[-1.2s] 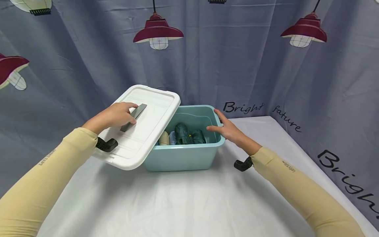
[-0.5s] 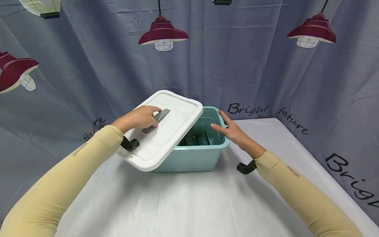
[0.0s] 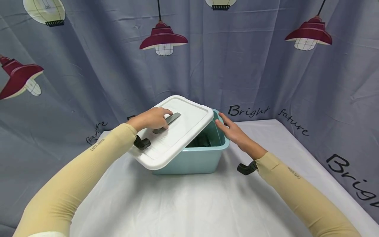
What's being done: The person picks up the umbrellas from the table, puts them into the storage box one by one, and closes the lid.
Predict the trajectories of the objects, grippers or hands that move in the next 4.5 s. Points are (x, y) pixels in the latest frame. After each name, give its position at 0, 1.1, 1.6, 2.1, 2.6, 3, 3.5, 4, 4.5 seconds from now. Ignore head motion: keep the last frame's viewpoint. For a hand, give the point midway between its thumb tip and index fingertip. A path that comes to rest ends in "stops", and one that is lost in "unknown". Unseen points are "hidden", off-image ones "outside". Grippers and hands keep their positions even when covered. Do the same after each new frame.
white box lid with gray handle: (170, 128) (180, 127) (176, 126) (176, 127) (179, 126) stops
left hand: (175, 120) (186, 121) (178, 122) (154, 131) (153, 135) (150, 134) (147, 128) (147, 126) (148, 125)
right hand: (223, 116) (217, 117) (213, 118) (213, 118) (218, 118) (218, 119) (218, 126) (215, 125) (214, 128)

